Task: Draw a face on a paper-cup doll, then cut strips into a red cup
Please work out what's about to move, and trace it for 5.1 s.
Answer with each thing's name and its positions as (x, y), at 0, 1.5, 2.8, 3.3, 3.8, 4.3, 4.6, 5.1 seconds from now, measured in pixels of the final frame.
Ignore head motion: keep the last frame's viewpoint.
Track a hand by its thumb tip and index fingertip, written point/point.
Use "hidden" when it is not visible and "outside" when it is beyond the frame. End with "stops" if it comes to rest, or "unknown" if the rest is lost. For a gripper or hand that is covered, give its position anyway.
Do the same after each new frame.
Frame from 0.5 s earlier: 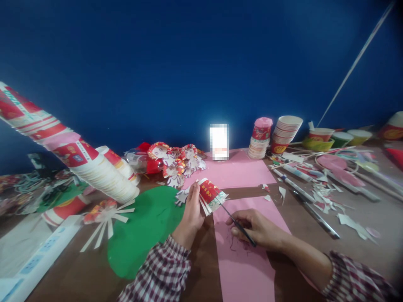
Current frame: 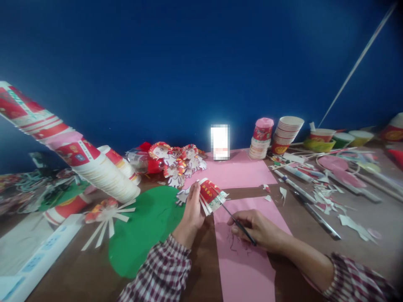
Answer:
red paper cup with cut strips: (211, 195) (216, 198) (221, 201) (220, 201) (205, 194) (207, 194) stops
left hand: (199, 183)/(205, 182) (206, 187)/(208, 188) (211, 189)/(213, 193) (212, 189)/(213, 191) (193, 180)/(200, 181) (195, 183)/(201, 182) (198, 183)/(204, 183) (198, 183)/(202, 184)

